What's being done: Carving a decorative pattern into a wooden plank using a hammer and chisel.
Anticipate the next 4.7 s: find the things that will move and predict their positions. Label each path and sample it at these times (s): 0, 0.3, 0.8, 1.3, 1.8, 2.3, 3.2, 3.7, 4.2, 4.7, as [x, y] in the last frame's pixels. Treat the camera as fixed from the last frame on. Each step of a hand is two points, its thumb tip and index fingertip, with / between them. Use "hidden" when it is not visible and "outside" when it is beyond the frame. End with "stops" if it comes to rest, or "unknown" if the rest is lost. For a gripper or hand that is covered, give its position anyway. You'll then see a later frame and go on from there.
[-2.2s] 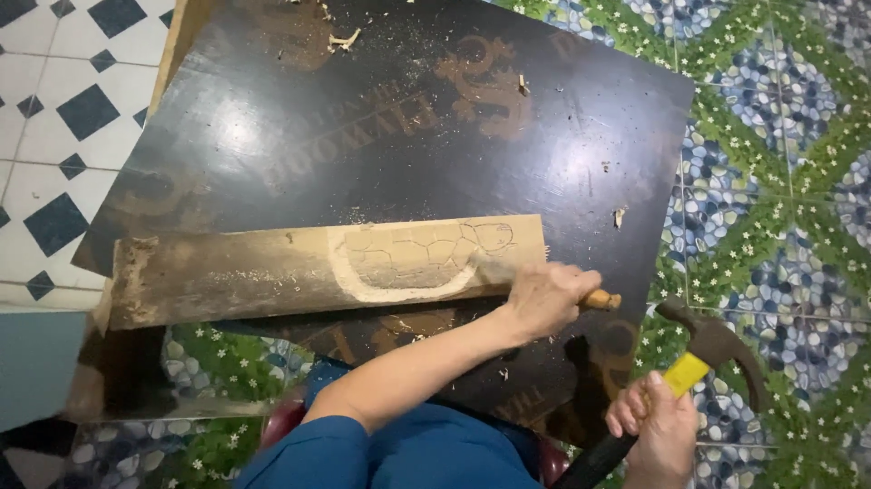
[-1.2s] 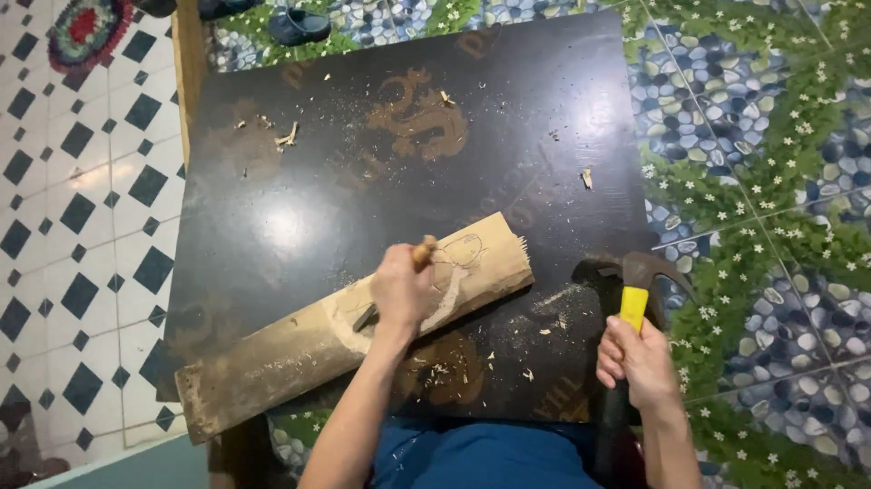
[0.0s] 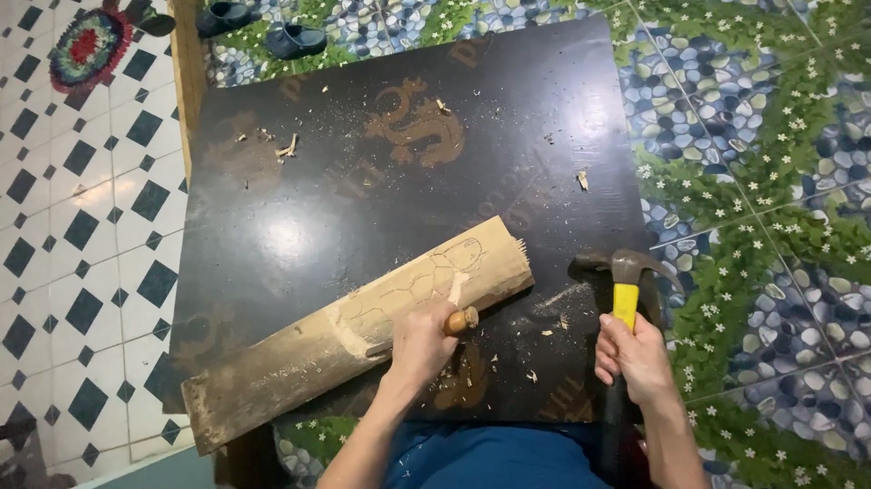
wooden plank with carved pattern: [357, 334] [357, 334] [357, 334] [357, 334] [359, 332] [356, 310] [370, 309] [379, 308] [397, 308] [390, 315]
wooden-handled chisel: [422, 334] [411, 335] [334, 339] [424, 320] [263, 367] [264, 404] [317, 400] [313, 267] [396, 228] [421, 259]
claw hammer with yellow and black handle: [622, 330] [621, 330] [622, 328] [622, 329] [583, 331] [490, 224] [432, 248] [509, 274] [559, 284] [598, 322]
left hand: [444, 332]/[450, 328] [448, 325]/[459, 315] [366, 322]/[369, 322] [452, 325]/[450, 280] [302, 344]/[282, 321] [317, 375]/[306, 354] [350, 379]/[320, 346] [331, 242]/[328, 246] [426, 193]/[421, 209] [434, 238]/[431, 233]
right hand: [602, 317]/[611, 329] [601, 317]/[610, 329] [600, 316]/[609, 326] [602, 314]/[611, 325] [560, 314]/[559, 314] [461, 203]/[465, 193] [403, 232]/[402, 233] [481, 261]/[479, 259] [536, 277]/[531, 278] [574, 309]/[571, 311]

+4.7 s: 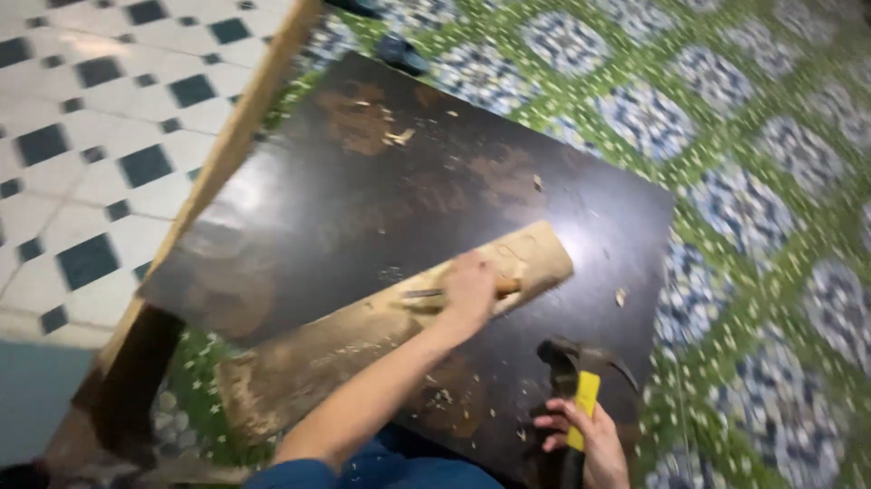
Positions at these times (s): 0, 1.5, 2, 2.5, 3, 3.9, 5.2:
wooden plank with carved pattern: [395, 323] [405, 320] [407, 314] [395, 303] [397, 294] stops
wooden-handled chisel: [460, 291] [219, 398] [223, 303] [277, 232] [604, 393] [604, 384] [594, 381]
claw hammer with yellow and black handle: [581, 421] [589, 295] [611, 358] [602, 410] outside outside outside
left hand: [482, 280]/[482, 275] [251, 390]/[201, 365] [247, 299]/[241, 299] [298, 237]/[283, 210] [645, 404]/[634, 413] [648, 408]/[639, 400] [631, 394]/[623, 397]
right hand: [566, 400]/[559, 401] [575, 267]/[575, 263] [595, 336]/[593, 325] [590, 394]/[589, 384] [647, 460]/[643, 465] [657, 476]/[647, 481] outside

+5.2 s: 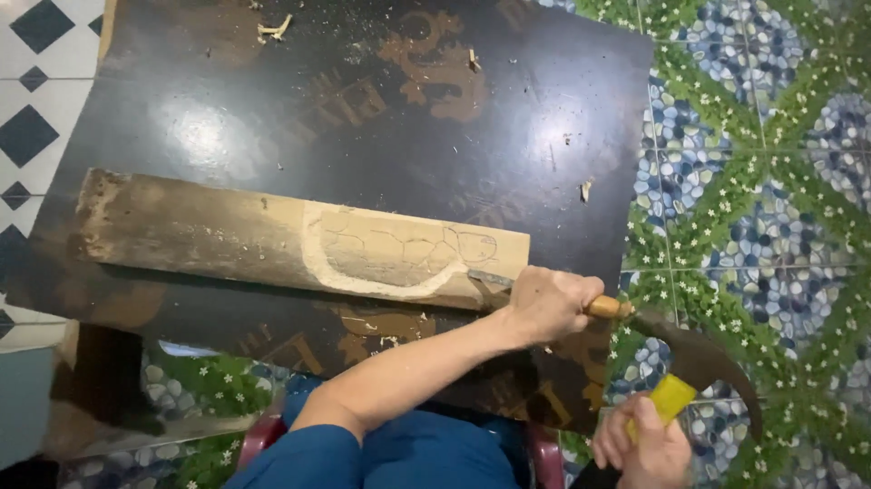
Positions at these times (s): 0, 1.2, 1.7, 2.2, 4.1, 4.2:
wooden-handled chisel: [550, 292] [536, 279] [538, 281] [525, 275] [546, 279] [546, 270]
claw hammer with yellow and black handle: [651, 418] [673, 408] [683, 409] [618, 386] [672, 397] [732, 411]
left hand: [590, 298]/[580, 305] [565, 284]/[570, 289] [571, 291]/[569, 294] [552, 284]/[552, 289] [579, 279]/[575, 286] [581, 280]/[578, 284]
right hand: [640, 398]/[623, 417] [664, 392]/[647, 412] [673, 388]/[658, 412] [609, 363]/[602, 386] [661, 370]/[651, 391] [728, 394]/[703, 406]

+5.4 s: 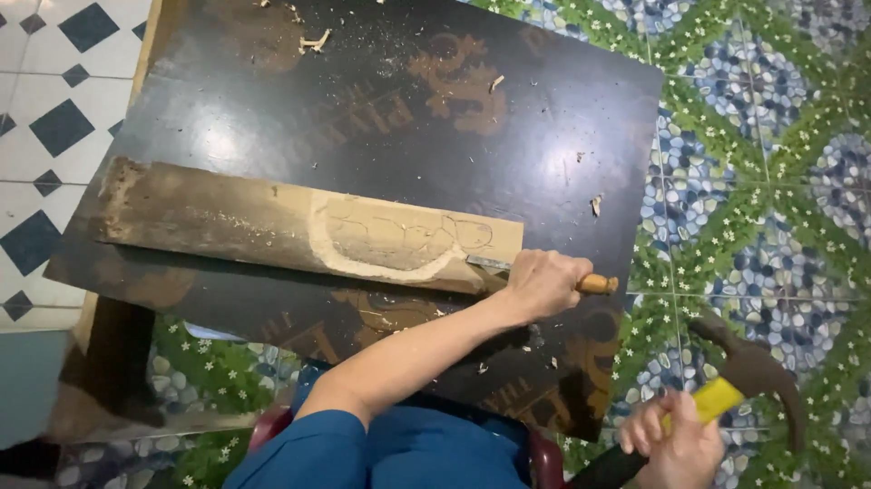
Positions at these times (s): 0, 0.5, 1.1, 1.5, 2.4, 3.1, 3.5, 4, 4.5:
wooden-handled chisel: [542, 273] [531, 276] [521, 274] [511, 264] [526, 289] [512, 254] [506, 256] [508, 249] [503, 278]
claw hammer with yellow and black handle: [687, 414] [619, 387] [608, 384] [620, 378] [626, 387] [617, 383] stops
left hand: [573, 277]/[570, 285] [556, 289]/[558, 292] [546, 288]/[546, 291] [527, 280]/[531, 288] [543, 297]/[551, 306] [543, 249]/[540, 265] [557, 260]/[535, 266] [529, 241]/[531, 265] [526, 275]/[530, 283]
right hand: [683, 400]/[665, 418] [614, 371]/[607, 396] [597, 367]/[597, 389] [602, 363]/[601, 378] [618, 367]/[607, 388] [607, 365]/[600, 388] stops

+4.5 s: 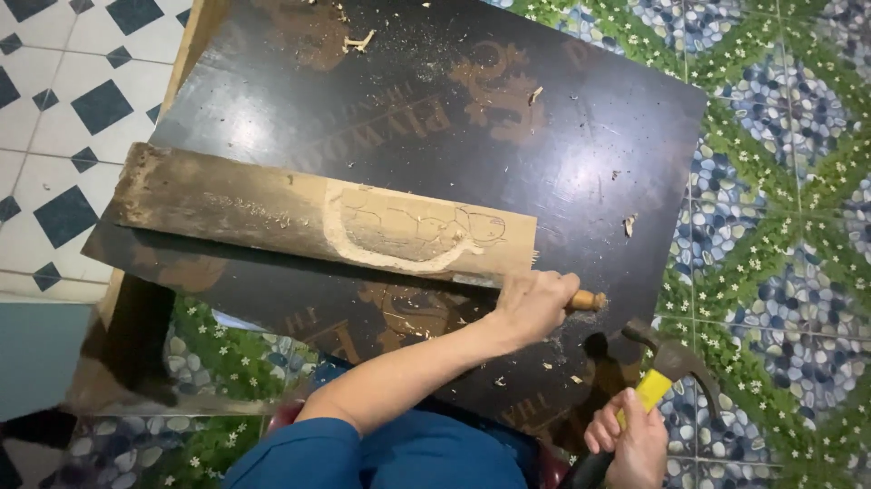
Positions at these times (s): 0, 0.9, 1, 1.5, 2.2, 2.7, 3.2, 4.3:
wooden-handled chisel: [531, 289] [585, 311] [576, 289] [506, 202] [500, 197] [508, 172] [490, 173] [526, 193]
claw hammer with yellow and black handle: [637, 409] [643, 407] [644, 405] [632, 391] [624, 395] [632, 358] [627, 366] [646, 249]
left hand: [554, 289]/[558, 297] [646, 341]/[624, 330] [641, 321]/[604, 311] [531, 206]/[545, 190] [538, 201]/[521, 197] [545, 169]/[539, 160] [525, 148]/[521, 143] [563, 190]/[547, 189]
right hand: [630, 388]/[621, 409] [635, 388]/[623, 406] [637, 386]/[624, 402] [627, 375]/[615, 388] [617, 375]/[606, 388] [619, 335]/[609, 352] [615, 342]/[608, 359] [602, 224]/[610, 251]

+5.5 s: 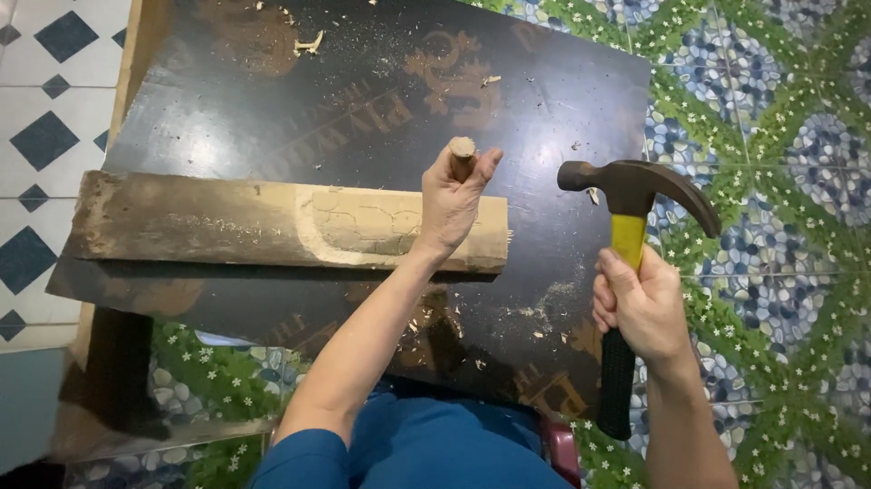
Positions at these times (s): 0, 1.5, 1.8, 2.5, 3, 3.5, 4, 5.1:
wooden-handled chisel: [459, 173] [470, 177] [477, 173] [480, 172] [470, 169] [465, 169] [484, 184] [459, 175]
claw hammer with yellow and black handle: [625, 272] [626, 230] [578, 209] [602, 219] [637, 247] [631, 251] [638, 224] [619, 250]
left hand: [507, 150]/[485, 169] [515, 165]/[495, 177] [515, 163]/[498, 180] [517, 164]/[501, 180] [519, 154]/[497, 176] [510, 154]/[493, 172] [528, 170]/[500, 190] [488, 160]/[478, 169]
right hand: [607, 249]/[600, 267] [605, 217]/[594, 242] [573, 190]/[564, 203] [568, 201]/[563, 220] [616, 222]/[612, 248] [610, 227]/[605, 249] [607, 207]/[589, 231] [595, 227]/[589, 250]

